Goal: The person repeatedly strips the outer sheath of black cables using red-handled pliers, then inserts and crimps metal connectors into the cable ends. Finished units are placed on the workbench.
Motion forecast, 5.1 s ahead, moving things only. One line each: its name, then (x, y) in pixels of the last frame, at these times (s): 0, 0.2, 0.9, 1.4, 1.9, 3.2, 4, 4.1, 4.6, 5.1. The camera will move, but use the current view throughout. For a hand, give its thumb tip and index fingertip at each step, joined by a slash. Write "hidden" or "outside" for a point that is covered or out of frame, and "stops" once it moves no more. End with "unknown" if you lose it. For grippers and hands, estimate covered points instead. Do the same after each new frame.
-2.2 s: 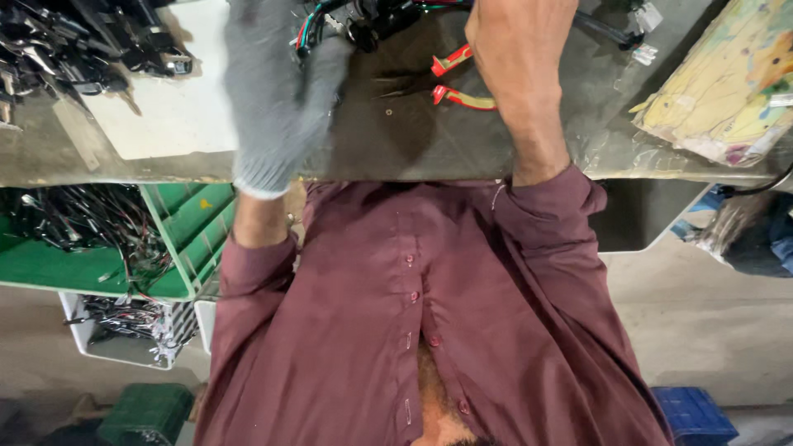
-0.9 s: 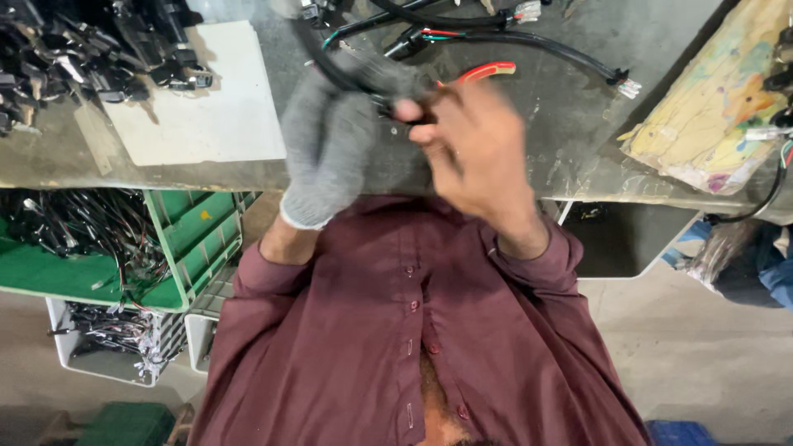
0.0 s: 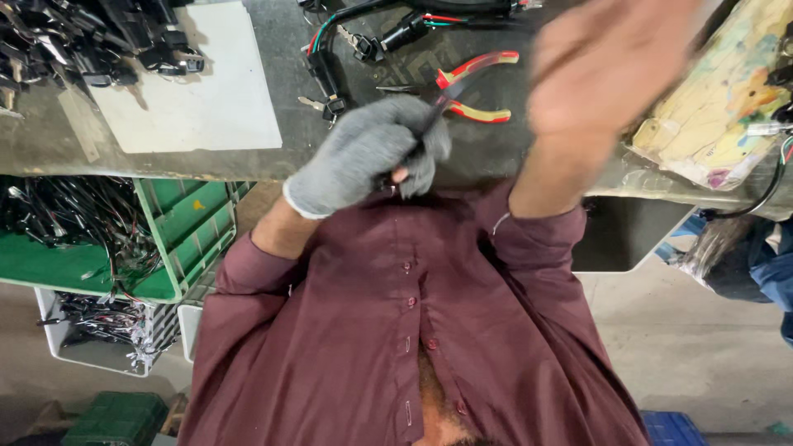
red and yellow pliers: (446, 92) (446, 92) (446, 92) (446, 92) (446, 92) (448, 85) (452, 116) (448, 110) (450, 122) (428, 123)
black cable with key switch: (436, 111) (383, 71) (312, 130) (326, 87) (352, 72) (409, 64) (441, 85) (432, 75) (450, 87) (430, 69)
left hand: (404, 143)/(436, 148) (393, 114)/(409, 96) (405, 122)/(378, 79) (406, 118)/(379, 49) (425, 131)/(435, 83) (392, 135)/(403, 109) (401, 181)/(401, 95) (412, 157)/(394, 78) (402, 149)/(393, 93) (375, 137)/(373, 91)
right hand: (659, 39)/(623, 18) (443, 96)/(422, 95) (419, 118)/(420, 78) (413, 128)/(413, 86) (430, 113)/(412, 103) (438, 110)/(470, 75) (410, 120)/(444, 101) (418, 124)/(440, 98) (429, 132)/(447, 114) (396, 137)/(424, 114)

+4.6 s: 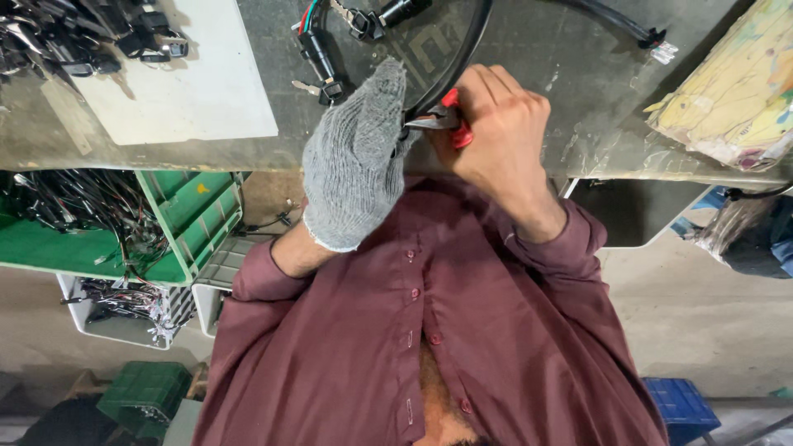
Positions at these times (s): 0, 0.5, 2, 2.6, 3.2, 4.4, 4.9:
red and yellow pliers: (455, 119) (430, 117) hidden (425, 60) stops
black cable with key switch: (456, 68) (435, 46) hidden hidden hidden hidden hidden
black cable with key switch: hidden hidden hidden (490, 70) (371, 77) (388, 44) (315, 102)
left hand: (404, 137)/(392, 78) (375, 123)/(371, 73) outside (435, 141)/(442, 94) (328, 97)/(360, 86) (373, 112)/(402, 91) (398, 109)/(378, 66)
right hand: (434, 118)/(453, 98) (397, 124)/(427, 98) (364, 10)/outside (520, 64)/(471, 42) (408, 122)/(407, 91) (462, 74)/(451, 35) (424, 102)/(428, 47)

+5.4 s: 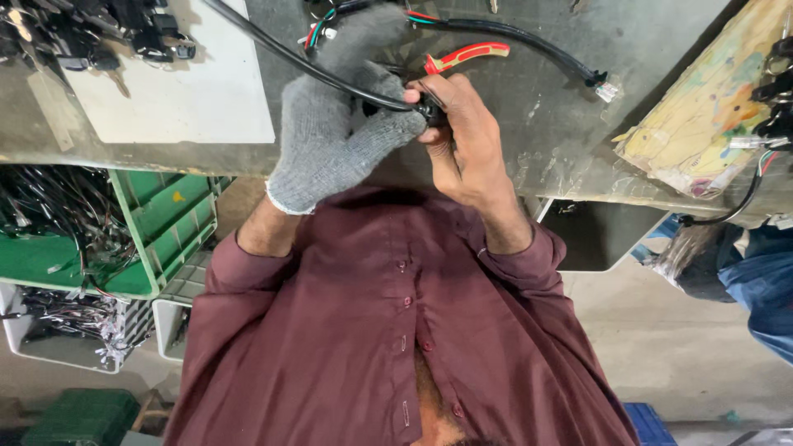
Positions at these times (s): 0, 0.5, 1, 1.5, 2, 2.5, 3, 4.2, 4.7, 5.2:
red and yellow pliers: (440, 72) (440, 72) (440, 72) (430, 83) (465, 119) (462, 118) (450, 123) (447, 133) (428, 106) (449, 97)
black cable with key switch: (341, 84) (391, 61) (374, 103) (388, 46) (445, 91) (449, 88) (436, 80) (458, 104) (383, 73) hidden
left hand: (421, 115)/(382, 28) (431, 142)/(442, 85) (418, 153)/(426, 134) (383, 117)/(391, 83) (404, 157)/(406, 109) (412, 183)/(396, 93) (428, 159)/(396, 81) (420, 173)/(423, 102) (361, 126)/(342, 73) (327, 82)/(285, 14)
right hand: (423, 122)/(427, 82) (436, 119)/(424, 113) (427, 150)/(415, 126) (412, 108)/(448, 58) (443, 115)/(444, 85) (408, 122)/(444, 100) (424, 131)/(445, 101) (416, 125)/(425, 97) (399, 120)/(432, 83) (437, 56)/(419, 27)

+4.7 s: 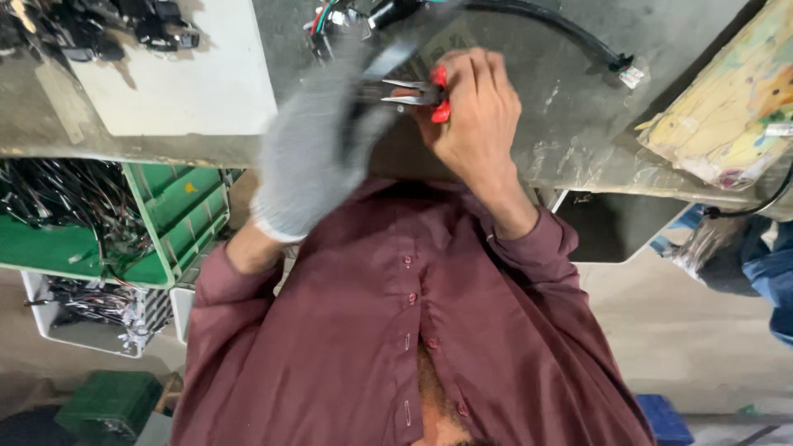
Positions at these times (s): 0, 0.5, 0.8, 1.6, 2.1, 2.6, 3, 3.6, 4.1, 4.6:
red and yellow pliers: (439, 94) (461, 85) stops
black cable with key switch: (502, 5) (502, 5) (483, 68) (380, 112) (477, 186) (394, 130) (337, 92) (329, 85) (410, 33) (337, 145)
left hand: (368, 116)/(348, 61) (333, 71)/outside (434, 142)/(452, 115) (388, 110)/(383, 79) (484, 219)/(488, 206) (418, 72)/(417, 59) (418, 97)/(406, 64) (431, 102)/(412, 69) (441, 118)/(438, 49) (420, 188)/(429, 162)
right hand: (409, 109)/(443, 69) (448, 40)/(429, 9) (470, 95)/(513, 76) (396, 130)/(407, 103) (673, 192)/(576, 224) (744, 47)/outside (432, 96)/(436, 51) (445, 100)/(444, 59) (445, 103)/(428, 96) (441, 182)/(423, 149)

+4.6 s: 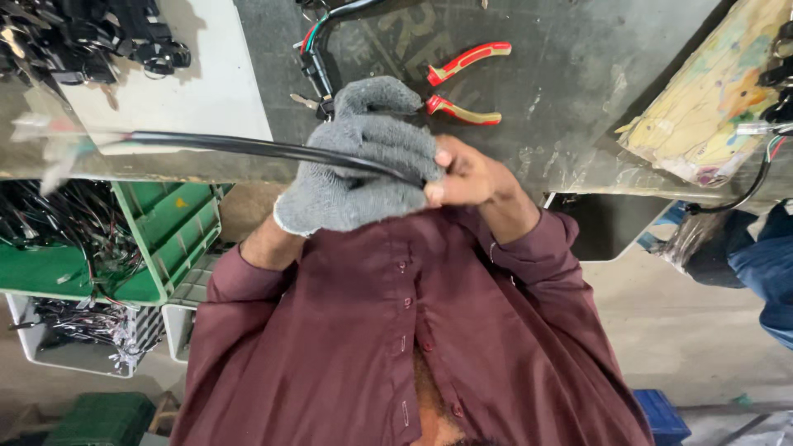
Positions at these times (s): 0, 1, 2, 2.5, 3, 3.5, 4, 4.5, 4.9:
red and yellow pliers: (440, 90) (504, 121) (445, 128) (434, 138) (435, 145) (446, 79) (545, 52) (556, 60) (556, 60)
black cable with key switch: (328, 157) (459, 91) (443, 85) (450, 82) (458, 123) hidden hidden hidden hidden
black cable with key switch: (341, 11) (341, 11) (341, 11) (341, 11) (341, 11) (341, 11) (393, 58) (399, 246) (407, 145)
left hand: (411, 198)/(419, 173) (424, 150)/(435, 114) (411, 157)/(393, 89) (398, 148)/(386, 85) (407, 175)/(419, 102) (99, 57)/(52, 59) (373, 96)/(358, 81) (411, 110)/(427, 95) (331, 105)/(371, 76)
right hand: (431, 190)/(413, 158) (449, 127)/(458, 106) (418, 125)/(445, 112) (411, 139)/(434, 116) (399, 141)/(411, 113) (405, 95)/(451, 49) (457, 75)/(507, 50) (355, 269)/(359, 261) (392, 154)/(408, 159)

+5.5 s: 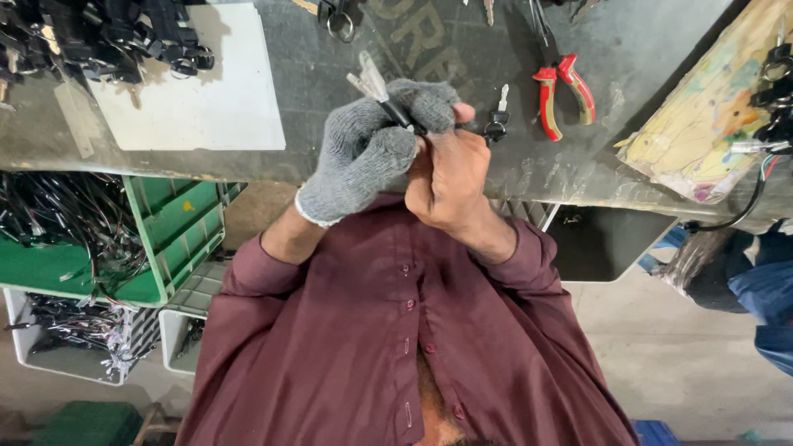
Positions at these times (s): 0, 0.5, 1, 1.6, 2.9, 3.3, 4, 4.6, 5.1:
red and yellow pliers: (556, 76) (556, 76) (556, 76) (556, 76) (556, 76) (556, 76) (556, 76) (556, 76) (572, 84)
black cable with key switch: (421, 131) (519, 204) (352, 69) (332, 108) (373, 80) (375, 88) (344, 124) (418, 55) (444, 79)
left hand: (409, 138)/(429, 118) (477, 213)/(484, 186) (399, 92)/(395, 62) (421, 124)/(385, 61) (425, 132)/(436, 94) (421, 139)/(430, 100) (415, 155)/(421, 138) (417, 103)/(421, 60) (410, 132)/(426, 111)
right hand: (415, 142)/(421, 117) outside/(654, 219) (413, 123)/(416, 94) (429, 123)/(438, 87) (430, 126)/(412, 114) (424, 129)/(411, 126) (421, 162)/(410, 168) (421, 145)/(445, 93) (555, 100)/(565, 75)

